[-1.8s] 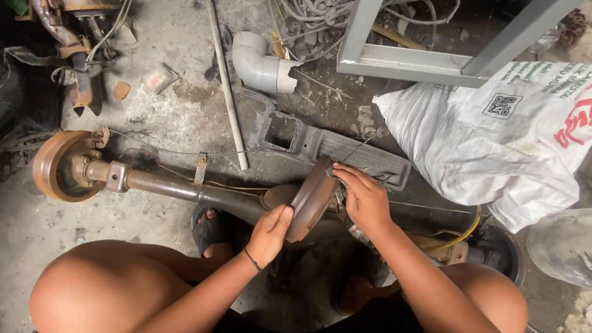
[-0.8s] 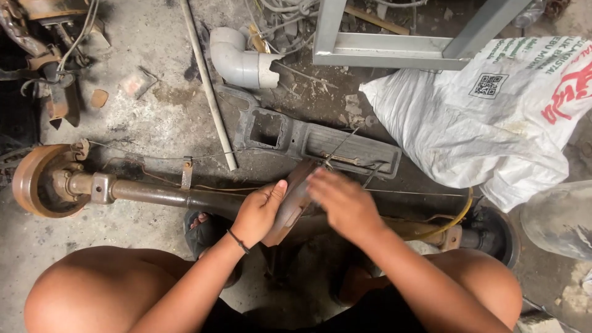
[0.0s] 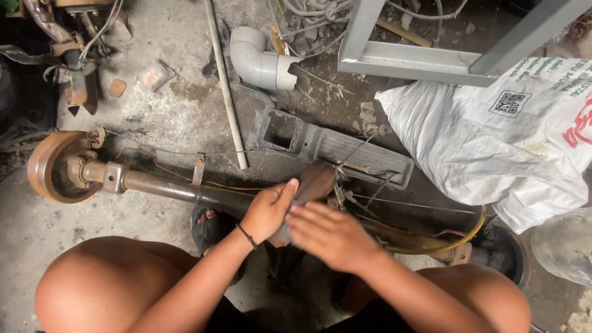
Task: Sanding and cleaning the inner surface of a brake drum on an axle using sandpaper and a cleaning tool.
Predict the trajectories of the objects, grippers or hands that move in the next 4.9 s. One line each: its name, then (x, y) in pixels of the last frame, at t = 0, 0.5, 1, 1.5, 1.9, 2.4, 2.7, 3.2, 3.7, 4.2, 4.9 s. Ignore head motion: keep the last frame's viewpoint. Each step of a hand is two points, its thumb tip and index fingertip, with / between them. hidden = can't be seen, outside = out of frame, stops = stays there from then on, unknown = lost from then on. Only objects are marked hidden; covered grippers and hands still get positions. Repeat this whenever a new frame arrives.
rusty brake drum: (308, 192) (304, 193) (300, 202) (289, 196) (280, 214) (275, 210) (281, 208) (298, 195) (293, 195) (292, 196) (296, 199)
grey sandpaper piece: (294, 223) (290, 217) (347, 169) (370, 174) (349, 195) (365, 188) (373, 184) (385, 178) (368, 172) (355, 174) (355, 174)
metal air blow gun with hose: (339, 193) (339, 193) (339, 193) (339, 193) (339, 193) (339, 193) (339, 193) (339, 193) (339, 193) (342, 205) (445, 278)
left hand: (293, 183)/(301, 196) (291, 179)/(302, 191) (289, 179)/(298, 189) (278, 166)/(283, 187) (278, 181)/(281, 202) (279, 173)/(280, 182) (283, 174)/(285, 185) (285, 199)/(279, 213) (286, 205)/(275, 214) (277, 197)/(275, 212) (277, 202)/(269, 220)
right hand: (298, 237)/(287, 233) (307, 226)/(295, 219) (360, 172)/(349, 161) (381, 164)/(373, 154) (356, 175)/(348, 176) (305, 224)/(295, 228) (309, 222)/(301, 226) (389, 167)/(389, 167) (374, 175)/(389, 180) (338, 199)/(348, 186) (432, 243)/(417, 237)

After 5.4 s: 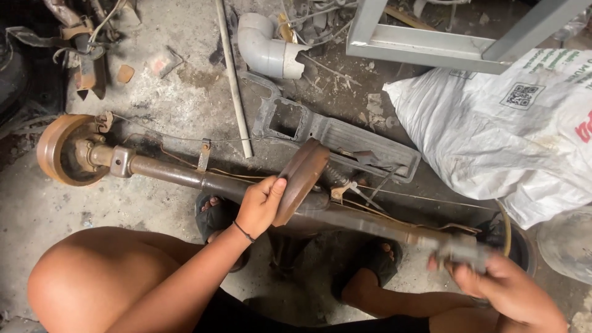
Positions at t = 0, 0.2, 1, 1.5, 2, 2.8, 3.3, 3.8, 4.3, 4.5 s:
rusty brake drum: (300, 180) (296, 180) (288, 176) (293, 180) (296, 183) (298, 182) (300, 184) (302, 178) (301, 188) (298, 189)
metal air blow gun with hose: (461, 253) (455, 244) (427, 250) (449, 231) (461, 233) (462, 232) (459, 252) (456, 257) (473, 244) (471, 231)
left hand: (282, 182)/(269, 201) (271, 175)/(263, 194) (275, 170)/(264, 189) (282, 179)/(269, 195) (286, 185)/(272, 201) (290, 185)/(275, 199) (284, 188)/(273, 202) (297, 168)/(283, 188) (301, 155)/(286, 179) (304, 160)/(285, 182)
right hand: (454, 268)/(428, 270) (446, 255)/(423, 259) (431, 260)/(412, 268) (440, 242)/(420, 247) (450, 243)/(428, 244) (449, 242)/(427, 246) (449, 264)/(429, 272) (447, 270)/(428, 275) (454, 264)/(433, 271) (458, 246)/(435, 252)

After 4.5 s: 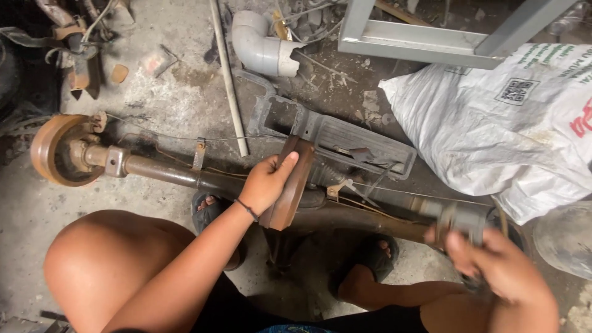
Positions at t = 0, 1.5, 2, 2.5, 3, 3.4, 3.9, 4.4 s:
rusty brake drum: (290, 183) (303, 183) (302, 188) (299, 207) (309, 216) (304, 210) (295, 210) (293, 207)
grey sandpaper piece: (360, 154) (362, 151) (380, 138) (369, 170) (336, 189) (337, 185) (317, 204) (306, 199)
metal air blow gun with hose: (459, 220) (340, 196) stops
left hand: (295, 154)/(276, 177) (296, 187)/(286, 200) (298, 185)/(279, 201) (294, 180)/(295, 199) (310, 195)/(298, 215) (302, 188)/(294, 209) (296, 187)/(294, 206) (290, 183)/(282, 205)
right hand: (449, 237)/(427, 244) (368, 152)/(366, 161) (382, 139)/(378, 138) (375, 170)/(382, 157) (357, 193)/(334, 186) (361, 191)/(338, 183) (332, 200)/(314, 199) (320, 197)/(301, 195)

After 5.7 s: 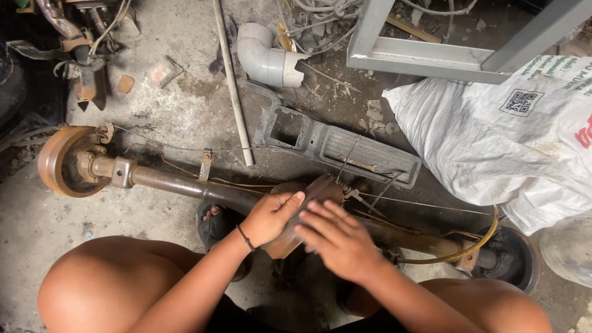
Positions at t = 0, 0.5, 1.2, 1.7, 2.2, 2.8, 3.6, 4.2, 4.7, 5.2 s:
rusty brake drum: (301, 215) (298, 220) (298, 219) (307, 212) (302, 229) (305, 229) (313, 218) (311, 215) (310, 209) (310, 208)
grey sandpaper piece: (307, 236) (309, 217) (309, 223) (298, 235) (323, 215) (319, 220) (331, 190) (340, 178) (314, 210) hidden
left hand: (302, 196)/(289, 218) (303, 195)/(286, 219) (304, 194)/(283, 214) (304, 196)/(284, 219) (312, 187)/(290, 208) (320, 187)/(330, 194) (302, 203)/(299, 223) (301, 197)/(300, 216) (301, 193)/(301, 214) (299, 190)/(304, 209)
right hand: (302, 240)/(295, 228) (313, 229)/(305, 218) (322, 228)/(306, 220) (299, 253)/(288, 242) (330, 224)/(321, 208) (321, 226)/(316, 213) (337, 199)/(328, 181) (347, 201)/(337, 186) (311, 231)/(302, 221) (316, 227)/(303, 218)

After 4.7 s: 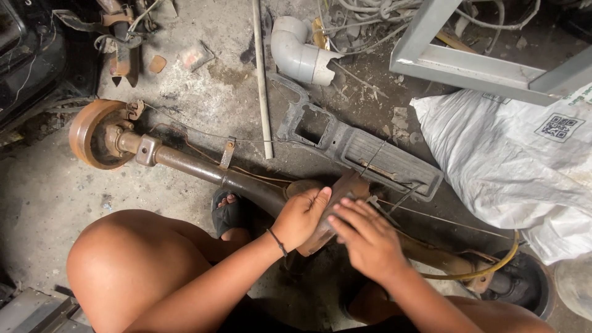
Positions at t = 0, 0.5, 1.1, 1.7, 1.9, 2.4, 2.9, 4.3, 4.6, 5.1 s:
rusty brake drum: (333, 208) (332, 207) (337, 208) (344, 205) (334, 211) (323, 204) (316, 199) stops
grey sandpaper piece: (339, 209) hidden hidden (330, 222) (334, 214) (343, 195) hidden hidden hidden hidden
left hand: (327, 190)/(323, 212) (324, 187)/(325, 207) (331, 193)/(321, 214) (331, 192)/(330, 211) (331, 185)/(332, 203) (318, 175)/(323, 188) (299, 169)/(306, 180) (290, 167)/(298, 187) (294, 167)/(301, 182) (295, 168)/(304, 182)
right hand: (332, 230)/(326, 219) (338, 227)/(326, 216) (341, 232)/(330, 222) (324, 248)/(316, 232) (347, 221)/(340, 206) (341, 210)/(342, 188) (322, 203)/(320, 186) (352, 186)/(352, 162) (329, 198)/(329, 178) (337, 198)/(339, 172)

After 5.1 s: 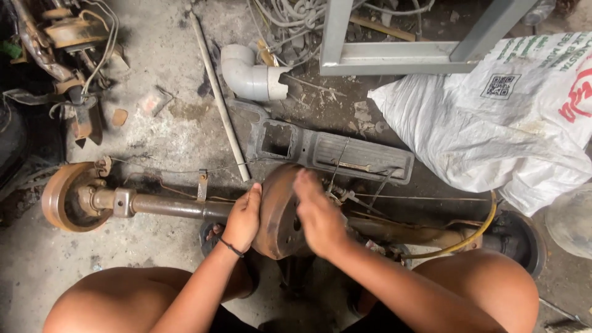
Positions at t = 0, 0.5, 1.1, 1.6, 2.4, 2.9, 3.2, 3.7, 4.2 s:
grey sandpaper piece: hidden hidden (274, 209) (273, 212) (270, 216) (259, 246) (258, 248) (300, 201) (329, 167)
left hand: (257, 186)/(271, 196) (258, 185)/(272, 197) (264, 187)/(278, 197) (263, 185)/(259, 210) (258, 187)/(275, 203) (255, 186)/(271, 195) (255, 183)/(271, 190) (249, 182)/(266, 193) (274, 183)/(279, 204)
right hand: (300, 204)/(295, 180) (295, 208)/(285, 189) (280, 233)/(269, 214) (307, 198)/(299, 176) (279, 234)/(261, 224) (270, 254)/(256, 243) (268, 258)/(253, 250) (301, 185)/(294, 167) (340, 165)/(334, 162)

